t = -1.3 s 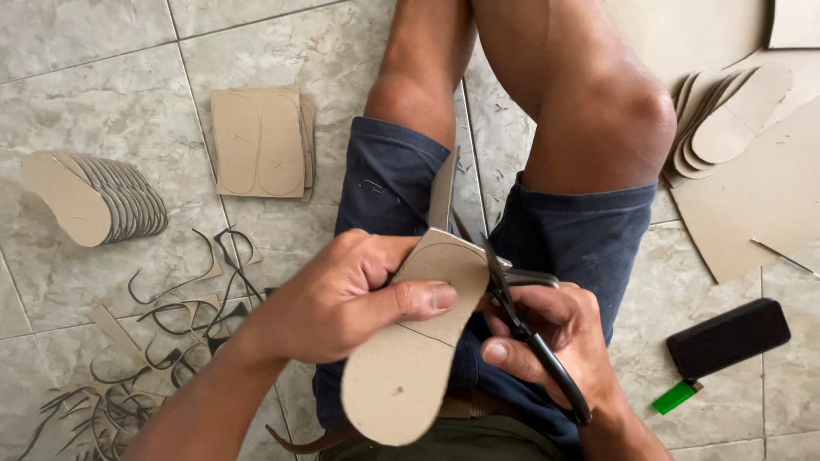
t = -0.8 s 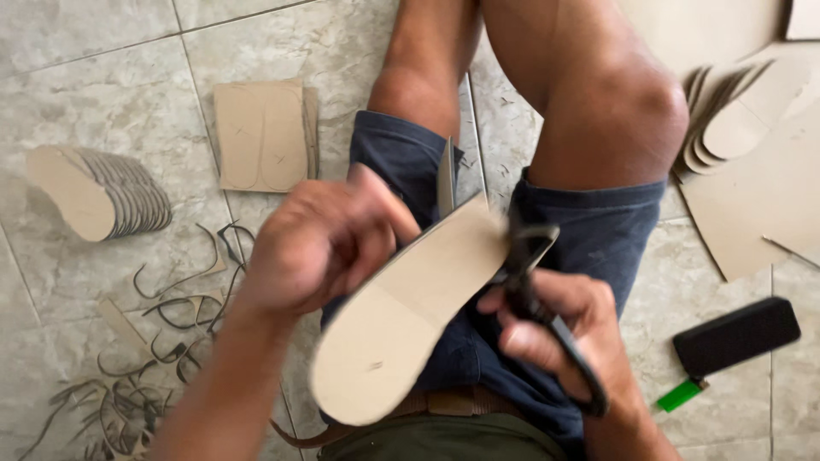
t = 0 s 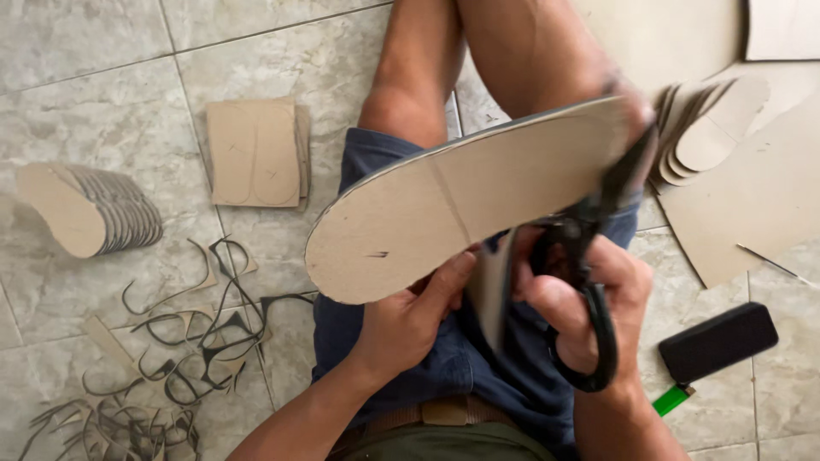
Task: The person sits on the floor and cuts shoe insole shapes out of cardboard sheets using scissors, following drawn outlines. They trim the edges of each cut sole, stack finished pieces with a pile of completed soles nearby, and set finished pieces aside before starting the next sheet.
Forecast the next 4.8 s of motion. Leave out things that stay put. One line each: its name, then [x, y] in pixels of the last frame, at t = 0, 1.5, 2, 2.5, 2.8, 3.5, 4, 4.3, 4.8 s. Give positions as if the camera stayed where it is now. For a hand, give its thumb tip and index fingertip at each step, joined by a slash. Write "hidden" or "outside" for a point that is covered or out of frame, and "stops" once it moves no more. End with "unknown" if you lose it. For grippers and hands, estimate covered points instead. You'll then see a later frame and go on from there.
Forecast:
black scissors: [583, 230] [517, 231] [507, 249] [494, 250] [492, 250] [489, 248] stops
cardboard insole with grey underside: [455, 199] [427, 205] [415, 221] [404, 239] stops
thin cardboard offcut strip: hidden [545, 193] [537, 212] [519, 211] [516, 209] [514, 206] stops
left hand: [461, 266]/[468, 276] [452, 260]/[457, 275] [453, 268]/[454, 283] [449, 264]/[459, 270] [448, 262]/[463, 263] [446, 256]/[464, 248] [445, 255]/[465, 251] [445, 255]/[463, 254] [445, 255]/[461, 266]
right hand: [526, 280]/[520, 258] [483, 268]/[477, 250] [467, 280]/[468, 264] [458, 280]/[452, 270] [457, 278]/[452, 265] [457, 278]/[450, 253] [457, 275]/[451, 252] [457, 275]/[451, 256] [454, 273]/[452, 267]

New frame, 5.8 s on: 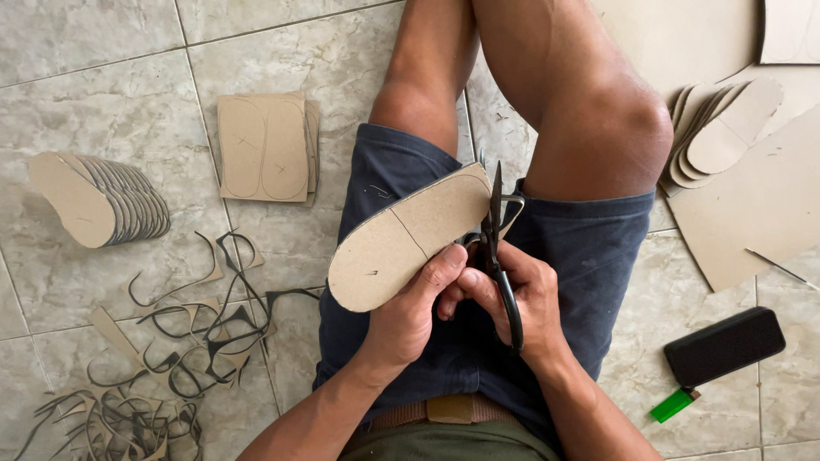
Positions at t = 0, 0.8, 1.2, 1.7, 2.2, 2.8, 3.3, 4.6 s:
black scissors: [493, 242] [492, 242] [492, 242] [491, 243] [499, 236] [475, 207] [465, 214] [492, 262]
cardboard insole with grey underside: [409, 234] [409, 235] [407, 233] [407, 234] [409, 216] [391, 190] [383, 210] [382, 253]
thin cardboard offcut strip: [518, 202] [517, 203] [516, 202] [515, 203] [520, 190] [498, 162] [486, 173] [516, 214]
left hand: [454, 250]/[460, 273] [450, 251]/[464, 262] [437, 246]/[463, 262] [441, 248]/[462, 264] [440, 230]/[454, 261] [417, 199]/[436, 226] [425, 198]/[436, 235] [424, 236]/[453, 266]
right hand: [460, 271]/[456, 265] [460, 271]/[455, 263] [461, 271]/[455, 262] [461, 271]/[458, 264] [465, 260]/[467, 250] [451, 234]/[460, 228] [440, 246]/[471, 241] [494, 326]/[451, 270]

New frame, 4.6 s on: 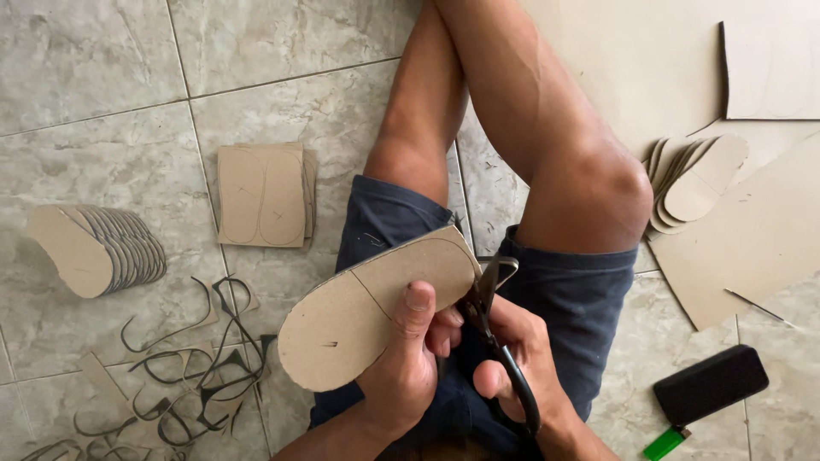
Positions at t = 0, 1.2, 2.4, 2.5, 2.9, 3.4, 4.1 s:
black scissors: [484, 314] [490, 331] [489, 338] [488, 339] [489, 348] [484, 357] [479, 360]
cardboard insole with grey underside: [378, 305] [375, 316] [355, 306] [353, 302] [358, 299] [359, 287] [374, 292]
thin cardboard offcut strip: [506, 266] [493, 263] [483, 269] [481, 275] [474, 286] [468, 290] [460, 295]
left hand: [419, 288]/[447, 315] [424, 299]/[443, 313] [426, 327]/[405, 351] [425, 327]/[401, 355] [421, 336]/[408, 347] [411, 330]/[393, 339] [418, 332]/[412, 336]
right hand: [487, 383]/[445, 318] [489, 397]/[474, 351] [511, 425]/[481, 358] [509, 426]/[481, 361] [502, 437]/[473, 359] [470, 419]/[489, 374] [454, 386]/[480, 382]

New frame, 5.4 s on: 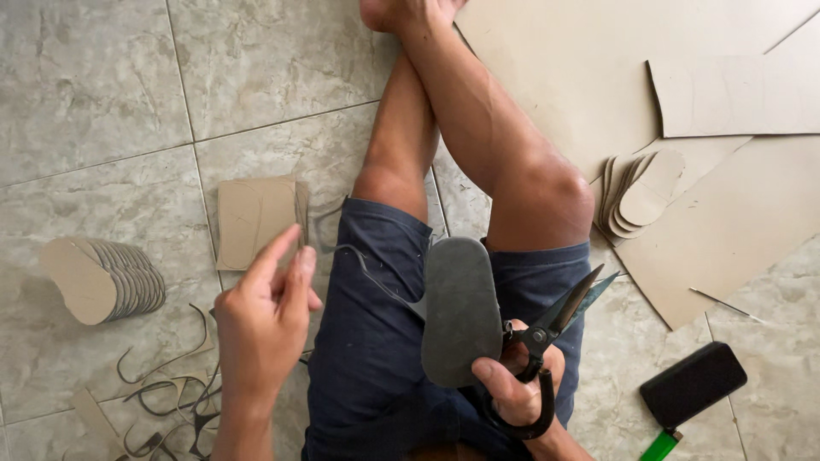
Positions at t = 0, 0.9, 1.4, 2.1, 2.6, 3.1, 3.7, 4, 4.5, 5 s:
black scissors: [538, 339] [743, 323] [589, 282] [497, 324] [487, 343] [485, 355] [485, 367] [480, 368] [480, 368] [472, 368]
cardboard insole with grey underside: [461, 311] [680, 265] [655, 201] stops
cardboard piece with drawn sole outline: hidden [455, 282] [455, 282] [434, 306] [393, 295] [418, 350] [419, 359] [416, 372] [409, 384] [382, 386]
thin cardboard offcut strip: [374, 279] [322, 241] [307, 216] hidden hidden hidden hidden hidden hidden hidden
left hand: [319, 255]/[305, 225] [423, 305]/[434, 255] [383, 302]/[386, 290] [364, 266]/[345, 257] [380, 273]/[389, 246] [421, 307]/[416, 331] [415, 320]/[418, 338] [416, 330]/[419, 349] [423, 342]/[433, 342] [415, 349]/[423, 362]
right hand: [481, 363]/[482, 344] [654, 327]/[650, 322] [560, 277]/[560, 288] [463, 354]/[466, 348] [471, 374]/[473, 380] [445, 363]/[441, 315] [451, 376]/[458, 363] [454, 381]/[459, 364] [460, 394]/[455, 361] [450, 407]/[462, 386]

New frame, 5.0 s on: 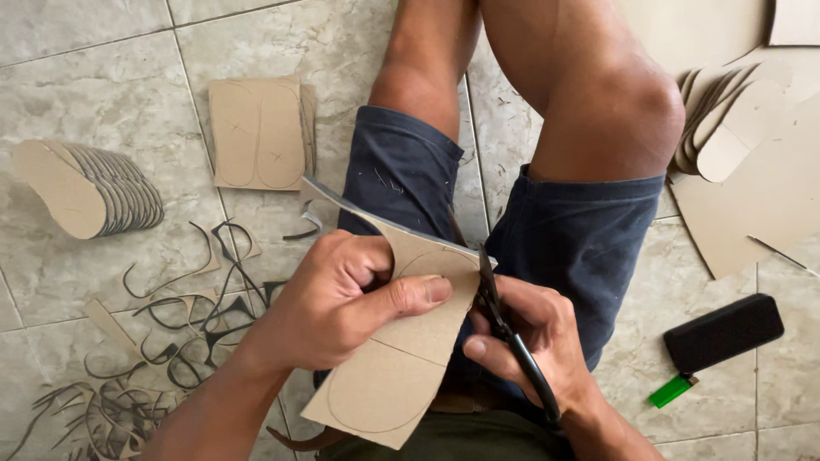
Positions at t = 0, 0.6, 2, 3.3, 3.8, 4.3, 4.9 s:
black scissors: [493, 307] [508, 283] [500, 302] [491, 299] [495, 307] [505, 312] [509, 308]
cardboard piece with drawn sole outline: [404, 336] [381, 269] [365, 254] [391, 190] [401, 215] [426, 252] [441, 272]
left hand: [438, 290]/[445, 303] [441, 258]/[442, 232] [431, 266]/[434, 271] [399, 214]/[400, 226] [409, 236]/[412, 254] [433, 266]/[441, 281] [428, 254]/[443, 255]
right hand: [467, 344]/[480, 323] [488, 339]/[476, 302] [502, 354]/[466, 290] [486, 367]/[478, 326] [466, 348]/[485, 330] [472, 334]/[481, 316] [476, 336]/[490, 317]

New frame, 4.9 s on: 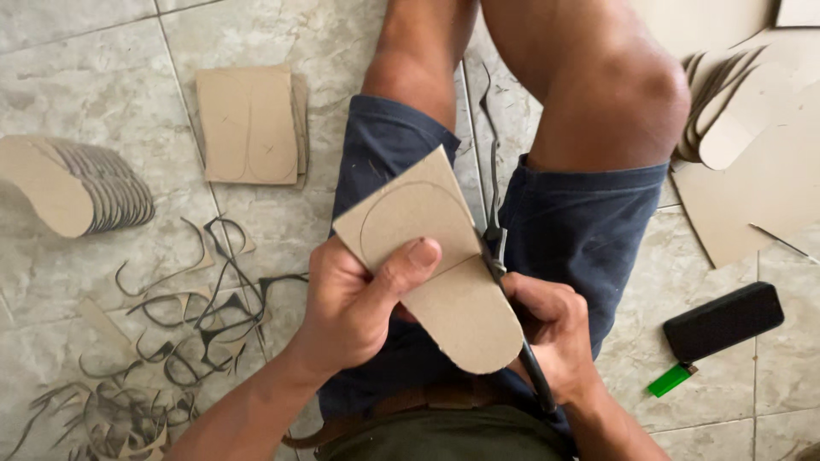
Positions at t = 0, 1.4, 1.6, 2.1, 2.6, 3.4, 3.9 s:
black scissors: [507, 301] [503, 260] [497, 252] [491, 242] [486, 238] [480, 237] [477, 237]
cardboard piece with drawn sole outline: [438, 266] [445, 232] [439, 234] [435, 229] [434, 224] [429, 225] [427, 226]
left hand: [424, 248]/[440, 249] [429, 240]/[442, 264] [437, 239]/[446, 275] [430, 223]/[443, 254] [428, 217]/[441, 244] [421, 219]/[437, 244] [424, 223]/[437, 246]
right hand: [475, 329]/[488, 310] [473, 297]/[472, 283] [470, 300]/[473, 286] [466, 297]/[470, 286] [463, 295]/[469, 284] [461, 296]/[464, 280] [459, 294]/[462, 279]

